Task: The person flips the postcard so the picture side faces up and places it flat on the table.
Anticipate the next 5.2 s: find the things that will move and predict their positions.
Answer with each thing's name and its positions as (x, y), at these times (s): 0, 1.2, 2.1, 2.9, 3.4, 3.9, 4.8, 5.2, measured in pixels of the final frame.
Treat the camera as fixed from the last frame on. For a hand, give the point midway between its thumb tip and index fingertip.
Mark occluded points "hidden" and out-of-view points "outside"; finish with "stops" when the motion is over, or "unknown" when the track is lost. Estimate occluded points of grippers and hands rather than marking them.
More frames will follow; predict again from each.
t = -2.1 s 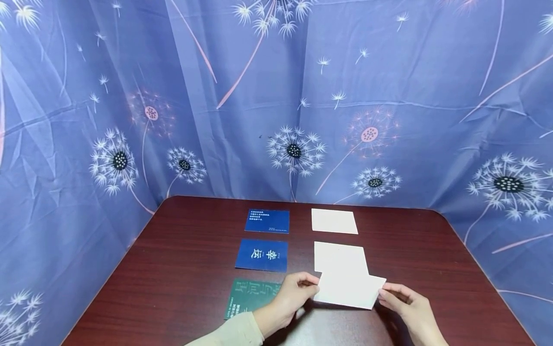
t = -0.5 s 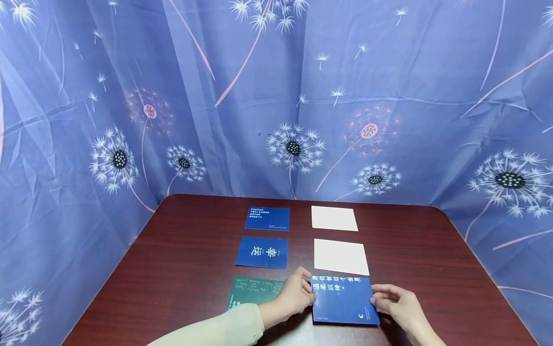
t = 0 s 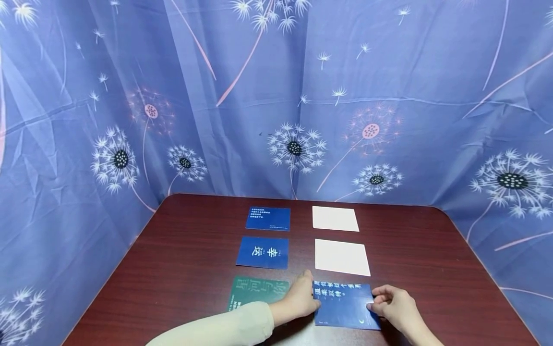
red postcard with six large white characters: (341, 257) (341, 257) (341, 257) (340, 258) (340, 257) (340, 256) (340, 249) (341, 245)
left hand: (319, 295) (321, 278) (323, 257) (319, 252) (316, 250) (316, 250) (315, 247) (318, 243)
right hand: (374, 303) (374, 284) (370, 258) (372, 257) (371, 256) (370, 255) (369, 248) (370, 245)

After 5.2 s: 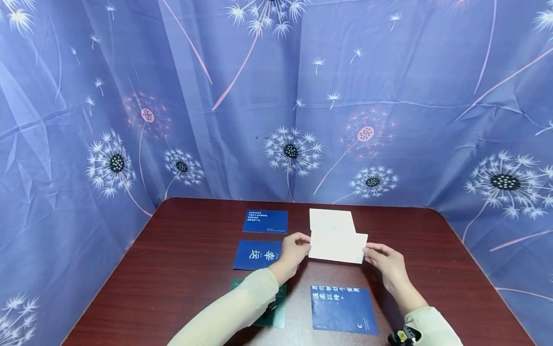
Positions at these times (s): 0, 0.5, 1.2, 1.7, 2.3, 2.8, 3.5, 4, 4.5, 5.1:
red postcard with six large white characters: (338, 247) (339, 245) (334, 246) (333, 254) (332, 259) stops
left hand: (315, 246) (314, 245) (311, 244) (312, 250) (313, 254) (313, 256) (314, 257) (312, 252) (315, 239) (312, 217)
right hand: (367, 247) (368, 244) (364, 245) (363, 252) (360, 262) (359, 261) (359, 263) (359, 263) (360, 246) (360, 222)

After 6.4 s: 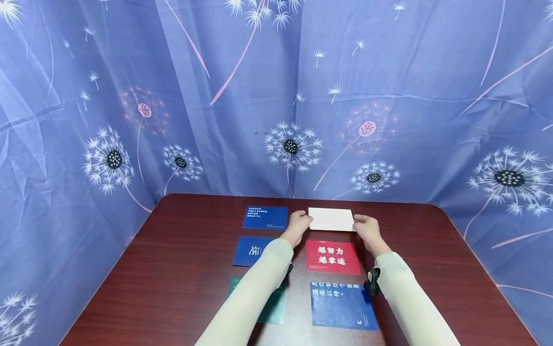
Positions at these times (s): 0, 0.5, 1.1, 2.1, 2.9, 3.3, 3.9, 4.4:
left hand: (312, 216) (311, 216) (311, 210) (305, 205) (308, 211) (308, 212) (309, 215) (311, 220)
right hand: (358, 222) (358, 220) (356, 214) (361, 205) (353, 209) (354, 211) (348, 217) (347, 222)

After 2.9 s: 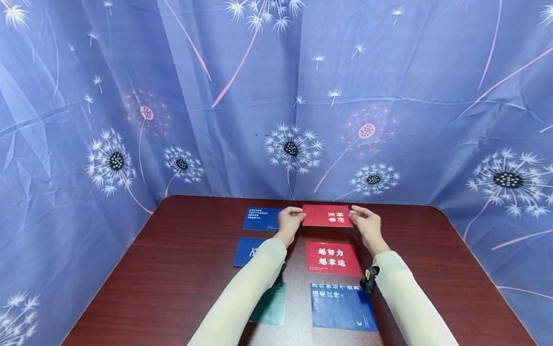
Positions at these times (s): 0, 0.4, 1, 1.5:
right hand: (353, 210) (354, 213) (348, 218) (347, 223)

